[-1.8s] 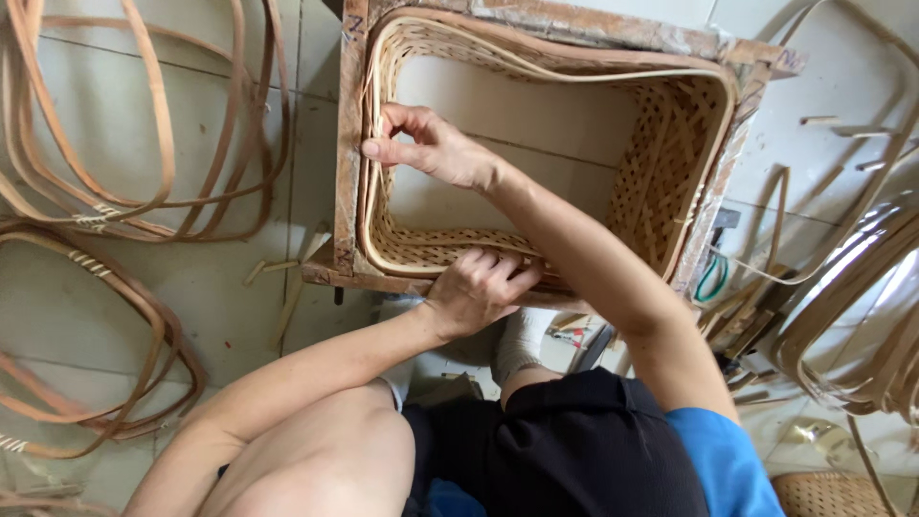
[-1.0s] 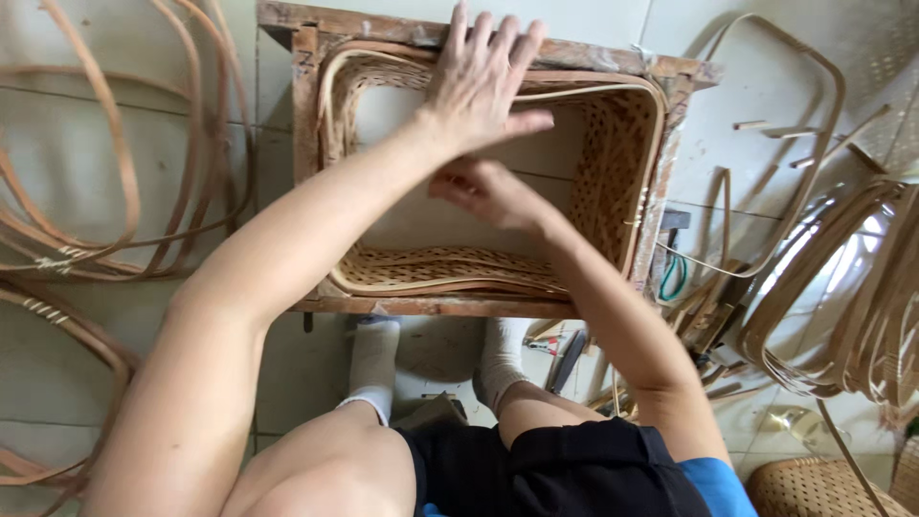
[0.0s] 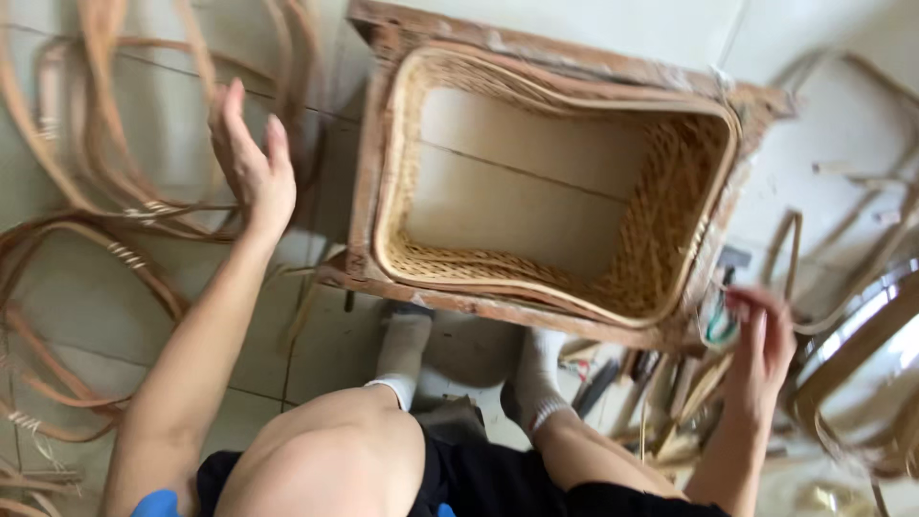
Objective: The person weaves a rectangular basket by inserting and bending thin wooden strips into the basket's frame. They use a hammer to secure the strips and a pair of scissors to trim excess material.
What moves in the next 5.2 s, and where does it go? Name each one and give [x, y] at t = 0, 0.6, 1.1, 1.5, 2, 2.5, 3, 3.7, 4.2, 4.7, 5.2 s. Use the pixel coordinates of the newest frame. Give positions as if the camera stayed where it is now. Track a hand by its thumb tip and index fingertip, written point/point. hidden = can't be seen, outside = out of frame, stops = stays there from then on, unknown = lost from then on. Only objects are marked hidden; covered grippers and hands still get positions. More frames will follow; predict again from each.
rectangular woven basket in wooden frame: [549, 187] [521, 179] [468, 137] [464, 154] [443, 158] [439, 173] [447, 178] [436, 182] [422, 155] stops
knife with wooden handle: [593, 391] [593, 391] [593, 391] [593, 391] [593, 391] [593, 391] [593, 391] [634, 397] outside [543, 405] [526, 395]
left hand: [289, 123]/[254, 84] [243, 160]/[204, 120] [564, 337]/[580, 274] [534, 334]/[544, 278] [508, 376]/[530, 342] [568, 323]/[570, 286] [455, 386]/[494, 355] [571, 302]/[581, 281] [615, 288]/[594, 236] [613, 286]/[585, 247] [609, 282]/[590, 244]
right hand: [745, 307]/[736, 291] [653, 349]/[689, 332] [567, 340]/[588, 322] [725, 423]/[729, 422] [690, 459]/[699, 454] [726, 467]/[734, 455] [649, 364]/[661, 361] [632, 431]/[647, 419] [604, 385]/[613, 370] [575, 331]/[579, 335] [558, 324]/[569, 326]

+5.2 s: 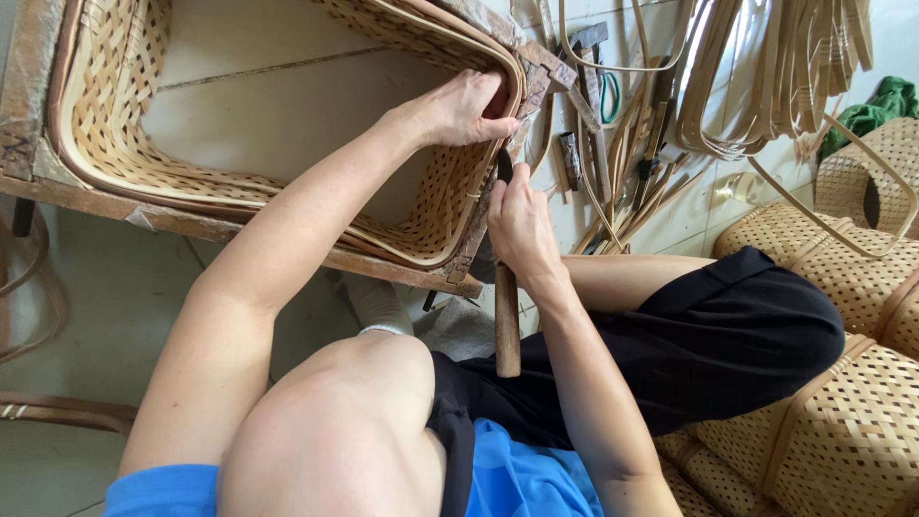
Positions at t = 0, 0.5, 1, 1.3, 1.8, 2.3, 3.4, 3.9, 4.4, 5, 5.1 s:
rectangular woven basket in wooden frame: [280, 101] [275, 111] [279, 110] [288, 118] [316, 109] [332, 108] [233, 129] [248, 164] [215, 180] [252, 143] [246, 145]
knife with wooden handle: [505, 270] [528, 268] [538, 259] [529, 333] [502, 320] [527, 312] hidden hidden [52, 63] [84, 45] [79, 47]
left hand: [518, 126]/[485, 106] [515, 133]/[481, 105] [518, 137]/[499, 100] [513, 146]/[483, 95] [493, 212]/[487, 150] [493, 207]/[489, 150] [387, 308]/[361, 260] [340, 319]/[301, 278] [61, 157]/outside [75, 126]/[52, 120] [68, 125]/[45, 118]
right hand: [498, 184]/[507, 183] [504, 180]/[501, 180] [509, 176]/[502, 186] [506, 241]/[507, 238] [492, 245]/[497, 248] [499, 233]/[488, 229] unknown

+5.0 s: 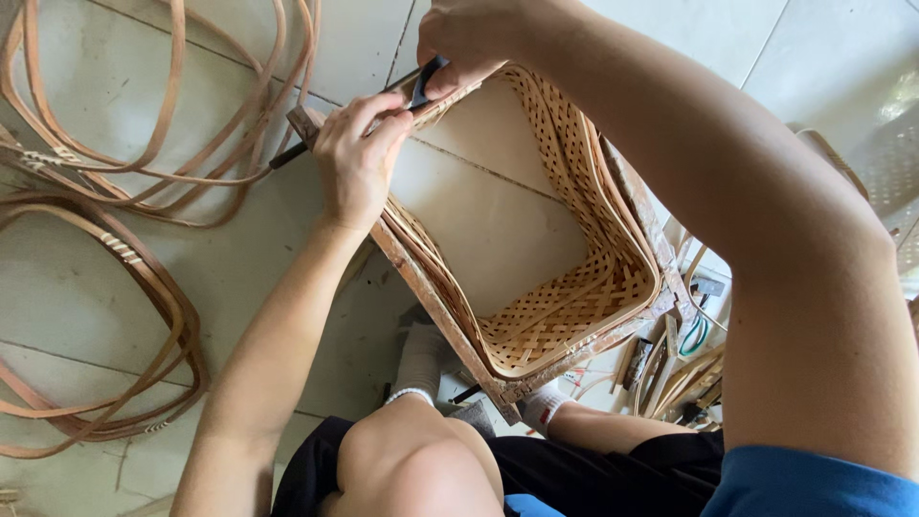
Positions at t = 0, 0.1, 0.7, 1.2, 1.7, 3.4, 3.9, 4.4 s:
rectangular woven basket in wooden frame: [495, 208] [491, 207] [495, 197] [521, 211] [558, 194] [514, 188] [505, 183] [505, 183]
knife with wooden handle: [429, 78] [426, 76] [462, 63] [491, 52] [775, 320] [596, 368] stops
flat bamboo bracing strip: hidden hidden hidden hidden hidden [673, 225] [630, 200] [600, 166]
left hand: [407, 128]/[404, 120] [405, 125]/[402, 117] [401, 119]/[406, 106] [415, 119]/[413, 107] [494, 130]/[501, 88] [647, 309]/[653, 265] [606, 284]/[609, 271] [600, 276]/[601, 262]
right hand: [438, 96]/[446, 72] [434, 100]/[448, 80] [491, 30]/[521, 25] [496, 43]/[523, 43] [750, 285]/[750, 284] [741, 178]/[738, 180] unknown

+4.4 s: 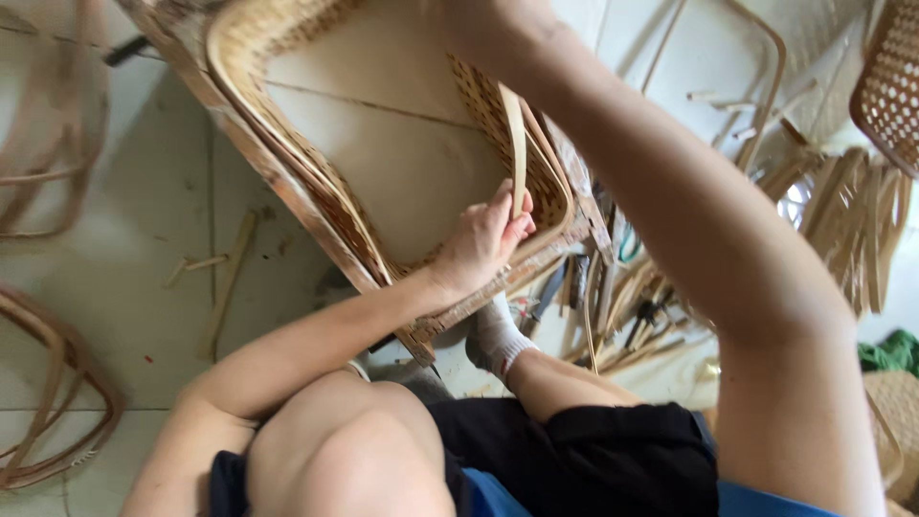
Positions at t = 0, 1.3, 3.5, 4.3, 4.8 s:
flat bamboo bracing strip: [508, 93] [493, 84] [509, 166] stops
left hand: [530, 211]/[528, 197] [534, 216]/[513, 215] [495, 236]/[491, 231] [497, 246]/[502, 234] [507, 231]/[512, 220]

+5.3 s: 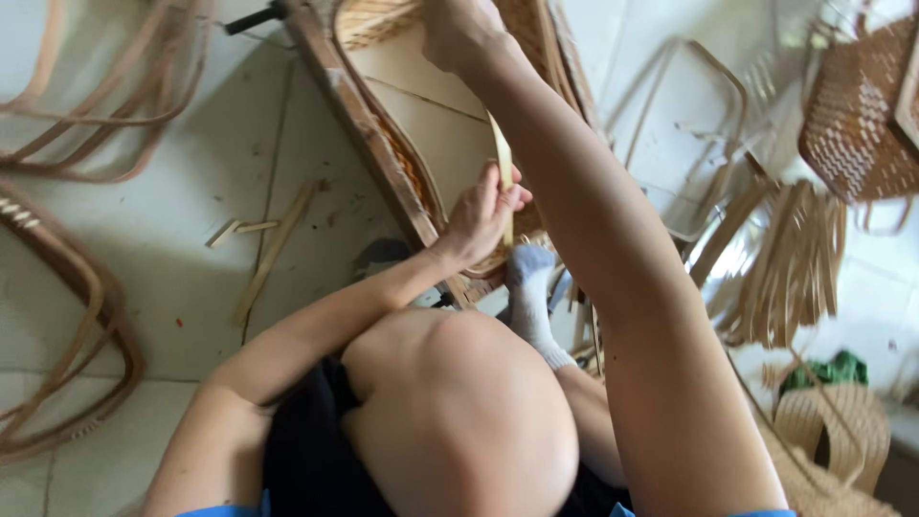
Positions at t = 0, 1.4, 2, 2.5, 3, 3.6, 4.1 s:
rectangular woven basket in wooden frame: [445, 122] [445, 122] [494, 95] [530, 112] [535, 114] [531, 119] [531, 129]
hammer: [660, 188] [660, 188] [660, 188] [713, 215] [802, 234] [739, 262] [672, 272]
flat bamboo bracing strip: [498, 136] [489, 104] stops
left hand: [514, 183]/[516, 177] [457, 206]/[461, 162] [439, 197]/[491, 166] [510, 250]/[531, 204] [528, 249]/[532, 206] [522, 249]/[526, 206] [515, 250]/[526, 206]
right hand: [436, 37]/outside [617, 233]/[601, 208] [580, 225]/[570, 221] [629, 232]/[640, 232] [649, 267]/[647, 265] [612, 301]/[626, 277] [595, 303]/[607, 283]

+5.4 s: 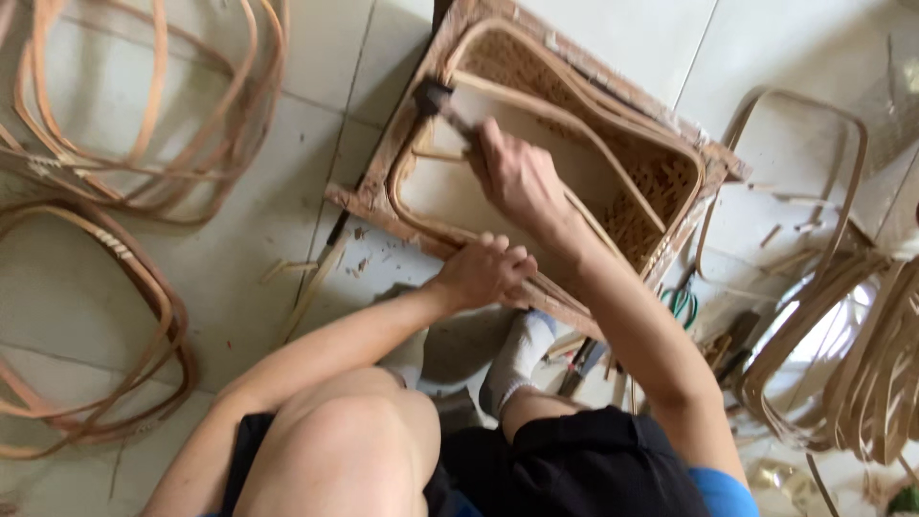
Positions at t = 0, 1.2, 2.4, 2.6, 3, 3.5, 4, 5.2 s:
rectangular woven basket in wooden frame: [543, 169] [539, 177] [541, 200] [545, 200] [547, 199] [545, 199] [539, 197] [523, 189]
knife with wooden handle: [577, 371] [577, 371] [633, 389] [683, 371] [678, 369] [665, 369] [641, 377] [610, 384]
hammer: [457, 121] [755, 221] [682, 289] [682, 289] [682, 289] [682, 289] [682, 289] [663, 277]
left hand: [517, 293]/[524, 264] [510, 309]/[532, 262] [536, 306]/[544, 287] [536, 303]/[547, 287] [535, 301]/[547, 285] [536, 299]/[547, 283] [535, 298]/[545, 282] [541, 324]/[555, 286]
right hand: [466, 154]/[478, 137] [726, 244]/[727, 235] [637, 368]/[649, 360] [690, 366]/[672, 347] [594, 339]/[606, 305] [591, 331]/[585, 302] [580, 346]/[585, 307] [654, 294]/[658, 290]

